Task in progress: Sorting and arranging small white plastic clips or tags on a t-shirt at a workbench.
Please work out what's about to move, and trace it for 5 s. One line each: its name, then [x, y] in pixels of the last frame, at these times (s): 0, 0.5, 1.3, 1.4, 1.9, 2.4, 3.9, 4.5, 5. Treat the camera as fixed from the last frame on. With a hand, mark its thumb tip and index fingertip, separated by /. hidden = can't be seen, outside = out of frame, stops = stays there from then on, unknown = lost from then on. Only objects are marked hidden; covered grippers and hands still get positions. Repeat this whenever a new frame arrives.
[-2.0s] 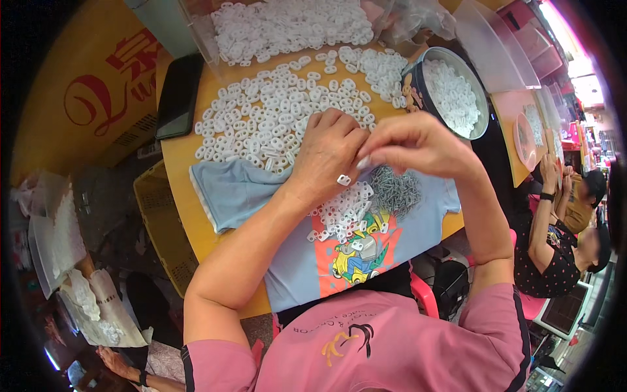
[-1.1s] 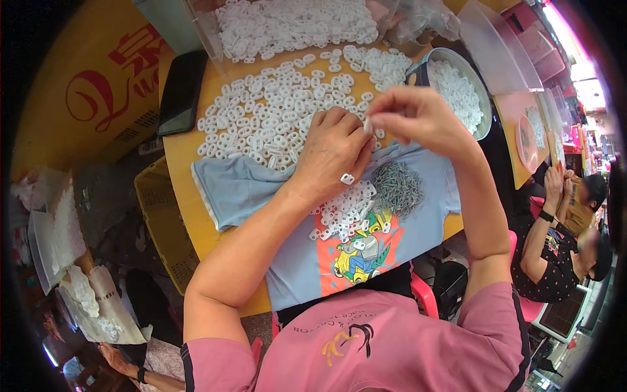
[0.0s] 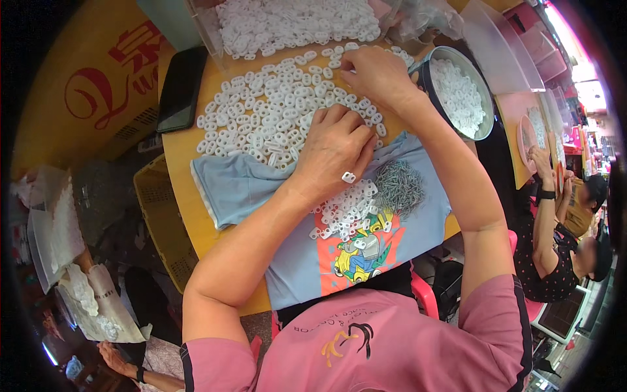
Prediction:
small bunch of white oval plastic clips: hidden [349, 65] [371, 208] [369, 204] [389, 147] [350, 78] hidden hidden hidden
white oval plastic clip: hidden hidden hidden hidden hidden hidden [366, 63] [381, 114] hidden
right hand: [342, 73]/[349, 66] [347, 64]/[352, 66] [367, 183]/[356, 185] [368, 187]/[356, 183] [387, 146]/[375, 124] [349, 65]/[343, 61] [361, 67]/[356, 56] [380, 119]/[369, 100] [391, 122]/[385, 109]

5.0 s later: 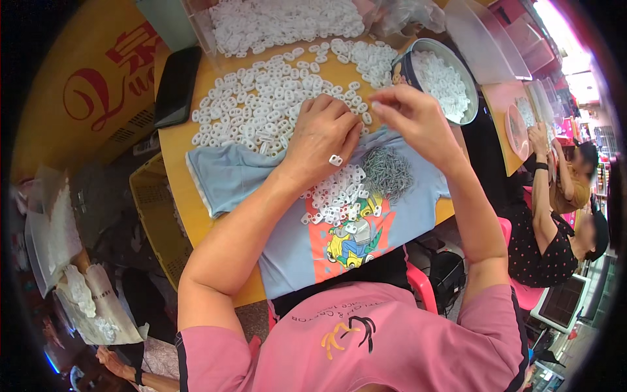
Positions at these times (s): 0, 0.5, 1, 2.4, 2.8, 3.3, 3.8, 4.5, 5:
right hand: [375, 110]/[370, 99] [376, 92]/[375, 81] [373, 92]/[368, 81] [389, 112]/[381, 95] [384, 105]/[377, 88] [382, 111]/[373, 89] [386, 126]/[374, 102] [374, 100]/[366, 84] [371, 96]/[369, 88]

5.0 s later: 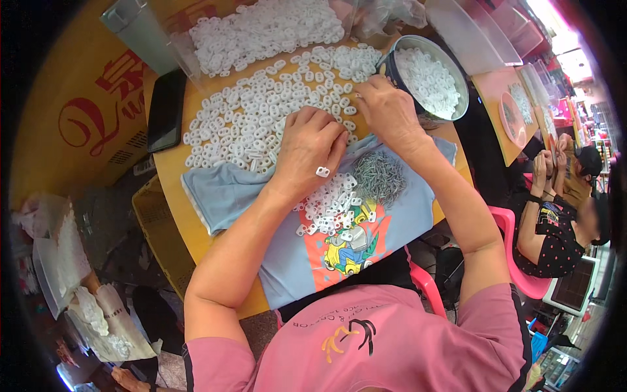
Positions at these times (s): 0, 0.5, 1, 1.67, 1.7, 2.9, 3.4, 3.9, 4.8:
right hand: [359, 100]/[356, 91] [358, 92]/[365, 90] [388, 139]/[381, 129] [363, 99]/[352, 75] [363, 96]/[352, 71] [343, 77]/[344, 68] [340, 76]/[341, 68] [332, 75]/[335, 66] [353, 149]/[348, 142]

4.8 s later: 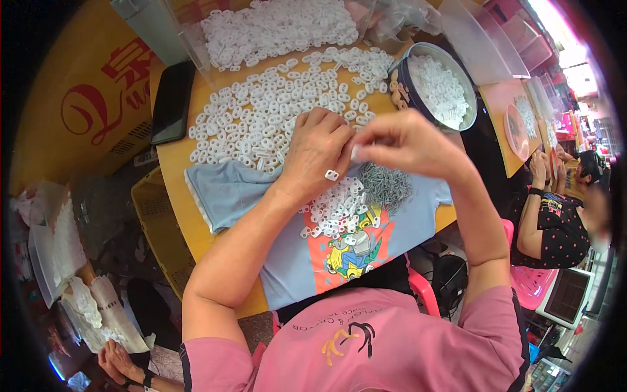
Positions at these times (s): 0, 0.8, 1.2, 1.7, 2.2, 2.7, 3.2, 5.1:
white oval plastic clip: hidden hidden [349, 69] [348, 191] hidden hidden hidden hidden
right hand: [362, 155]/[357, 147] [355, 78]/[352, 72] [346, 70]/[354, 66] [351, 188]/[345, 182] [353, 62]/[354, 55] [340, 70]/[340, 62] [345, 62]/[336, 52] [326, 59]/[323, 53]

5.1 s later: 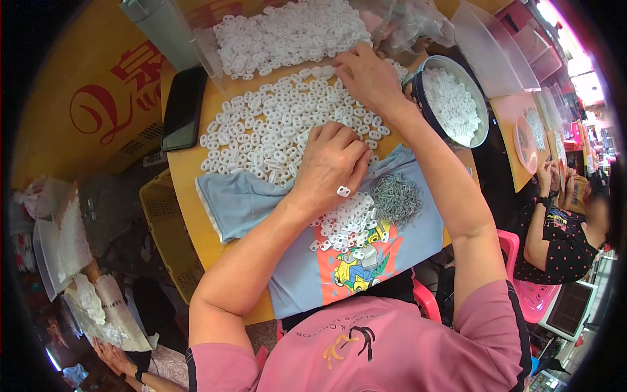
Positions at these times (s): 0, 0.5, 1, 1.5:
right hand: [339, 69]/[337, 62] [356, 70]/[351, 64] [334, 68]/[333, 63] [336, 69]/[328, 64]

